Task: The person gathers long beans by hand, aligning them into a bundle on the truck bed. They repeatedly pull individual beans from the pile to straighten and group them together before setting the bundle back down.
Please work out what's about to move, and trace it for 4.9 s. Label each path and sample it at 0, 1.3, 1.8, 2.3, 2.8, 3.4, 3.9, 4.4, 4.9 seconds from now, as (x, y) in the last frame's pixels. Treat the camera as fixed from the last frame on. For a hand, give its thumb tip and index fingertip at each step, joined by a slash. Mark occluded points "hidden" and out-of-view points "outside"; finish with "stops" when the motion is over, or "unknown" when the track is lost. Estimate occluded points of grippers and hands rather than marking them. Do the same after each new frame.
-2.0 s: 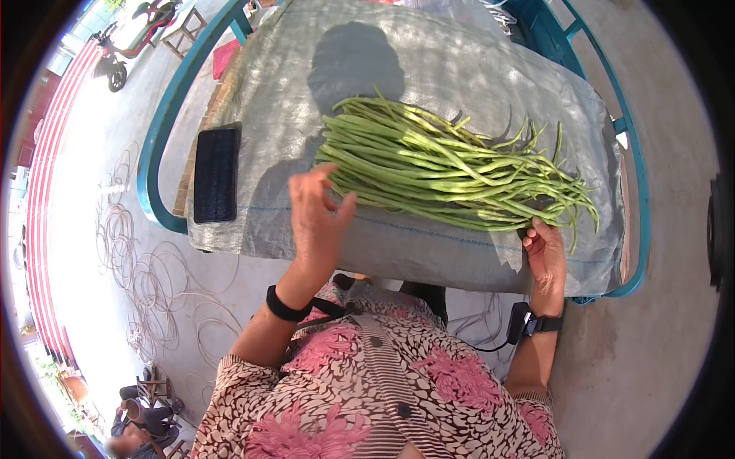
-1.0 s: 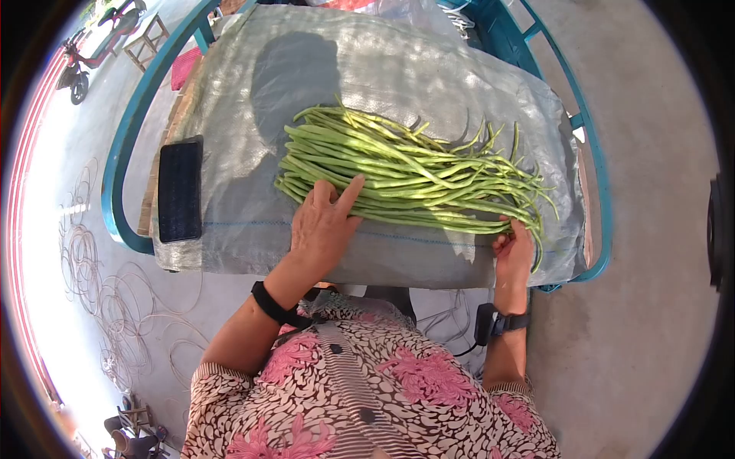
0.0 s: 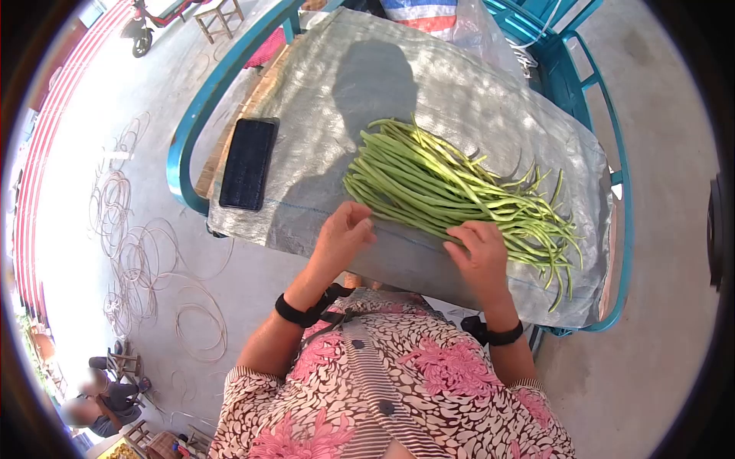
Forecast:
bundle of long green beans: hidden (418, 260) (424, 262) (419, 256) (409, 256) (415, 257) (443, 252) (439, 249) (435, 252)
left hand: (368, 221)/(370, 213) (359, 221)/(363, 216) (360, 219)/(362, 205) (357, 218)/(369, 209) (354, 216)/(372, 211) (357, 216)/(372, 216) (350, 215)/(363, 217) (350, 210)/(363, 211) (354, 210)/(367, 209)
right hand: (454, 245)/(454, 234) (442, 232)/(444, 224) (442, 237)/(446, 226) (428, 257)/(429, 246) (420, 265)/(420, 254) (422, 268)/(422, 255) (546, 249)/(550, 245) (536, 246)/(541, 228) (469, 211)/(474, 202)

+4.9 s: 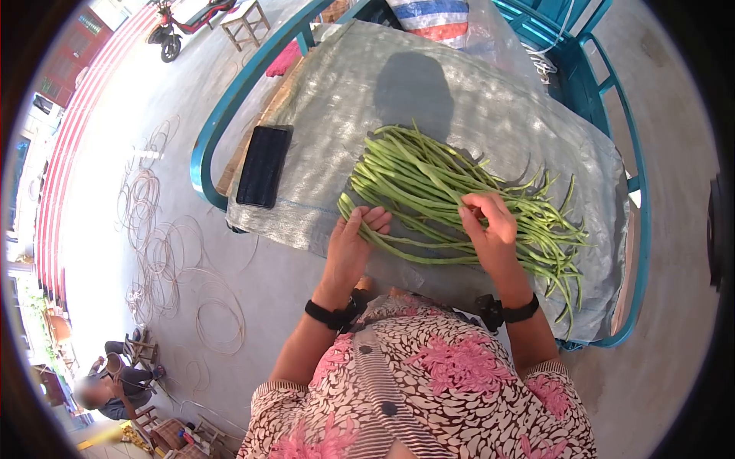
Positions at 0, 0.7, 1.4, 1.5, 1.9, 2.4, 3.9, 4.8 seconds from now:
bundle of long green beans: (432, 252) (429, 258) (435, 255) (434, 255) (430, 257) (412, 250) (412, 244) (423, 250)
right hand: (461, 212)/(466, 203) (440, 266)/(439, 258) (461, 188)/(462, 183) (460, 189)/(462, 185) (464, 181)/(464, 174) (430, 243)/(419, 232) (434, 231)/(429, 218) (481, 252)/(484, 243)

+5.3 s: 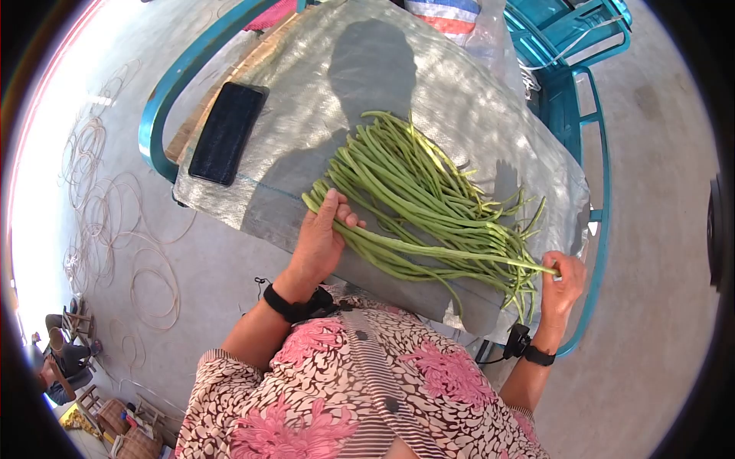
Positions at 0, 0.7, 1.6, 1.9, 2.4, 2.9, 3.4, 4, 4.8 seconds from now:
bundle of long green beans: (410, 259) (401, 260) (396, 260) (408, 257) (403, 265) (396, 265) (400, 263) (415, 263) (394, 268)
left hand: (330, 191)/(342, 201) (333, 195)/(354, 197) (338, 200)/(347, 196) (340, 201)/(349, 198) (341, 200)/(348, 196) (342, 205)/(352, 200) (342, 209)/(355, 197) (341, 205)/(348, 212) (344, 208)/(358, 205)
right hand: (546, 260)/(553, 257) (424, 226)/(426, 209) (428, 252)/(425, 241) (521, 269)/(523, 265) (524, 261)/(531, 242) (433, 217)/(431, 205) (424, 248)/(420, 237) (513, 268)/(519, 253) (442, 206)/(446, 201)

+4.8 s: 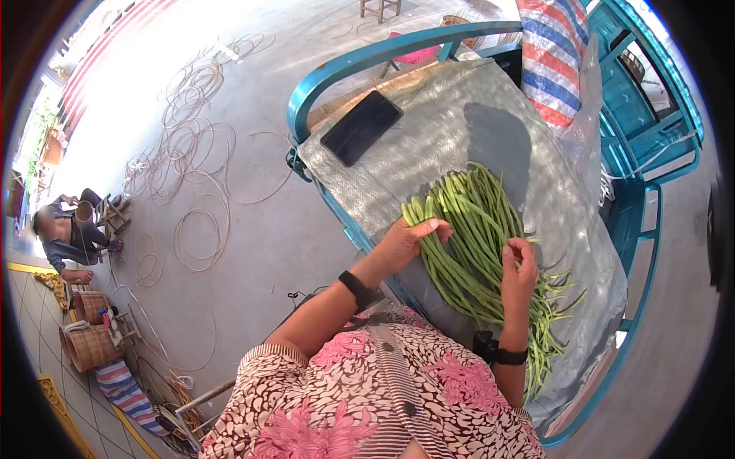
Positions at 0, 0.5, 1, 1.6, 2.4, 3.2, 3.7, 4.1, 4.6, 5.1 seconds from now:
right hand: (506, 248)/(510, 245) (471, 278)/(474, 269) (492, 247)/(500, 236) (491, 250)/(496, 243) (476, 270)/(479, 262) (525, 266)/(528, 257) (569, 329)/(577, 315) (496, 274)/(502, 262) (485, 246)/(489, 242) (473, 267)/(468, 254)

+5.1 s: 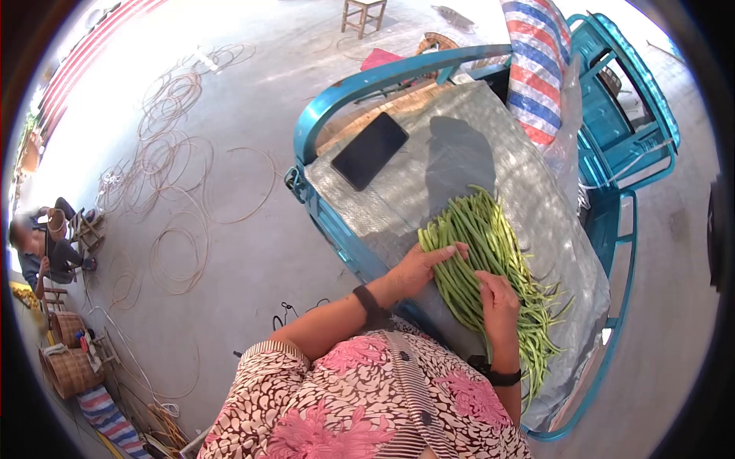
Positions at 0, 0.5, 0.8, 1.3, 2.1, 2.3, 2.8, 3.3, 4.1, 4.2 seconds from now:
bundle of long green beans: (462, 294) (463, 294) (470, 297) (471, 294) (474, 295) (494, 289) (477, 303) (465, 306) stops
left hand: (452, 248)/(464, 245) (455, 248)/(460, 250) (452, 247)/(454, 245) (454, 244)/(457, 237) (457, 248)/(461, 248) (485, 249)/(484, 240) (455, 248)/(455, 246) (440, 256)/(440, 254) (454, 252)/(456, 247) (460, 252)/(466, 247)
right hand: (485, 285)/(481, 274) (480, 283)/(476, 272) (496, 273)/(501, 260) (493, 279)/(497, 272) (485, 296)/(487, 289) (486, 310)/(513, 278) (504, 300)/(508, 293) (492, 281)/(494, 279) (480, 288)/(482, 284) (481, 292)/(481, 281)

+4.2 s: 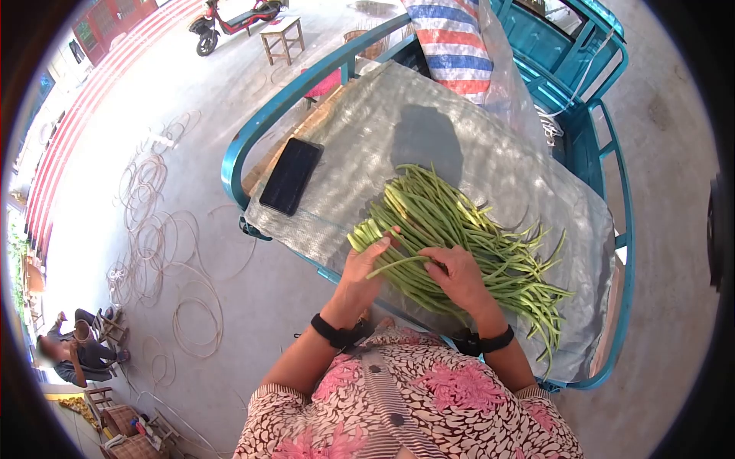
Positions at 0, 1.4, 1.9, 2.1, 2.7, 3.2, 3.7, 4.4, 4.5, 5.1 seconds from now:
bundle of long green beans: (418, 283) (428, 279) (503, 282) (493, 293) (525, 312) (445, 278) (417, 288) (400, 284) (399, 283) (387, 282)
left hand: (384, 238)/(395, 230) (388, 238)/(390, 232) (471, 271)/(464, 239) (510, 313)/(507, 274) (513, 363)/(529, 331) (389, 228)/(387, 220) (379, 242)/(376, 239) (375, 241)/(374, 237) stops
right hand: (429, 267)/(425, 257) (438, 271)/(439, 256) (473, 322)/(455, 305) (499, 304)/(466, 295) (530, 327)/(516, 273) (515, 294)/(495, 277) (491, 283)/(499, 284) (407, 255)/(413, 247) (398, 247)/(405, 242) (392, 246)/(394, 233)

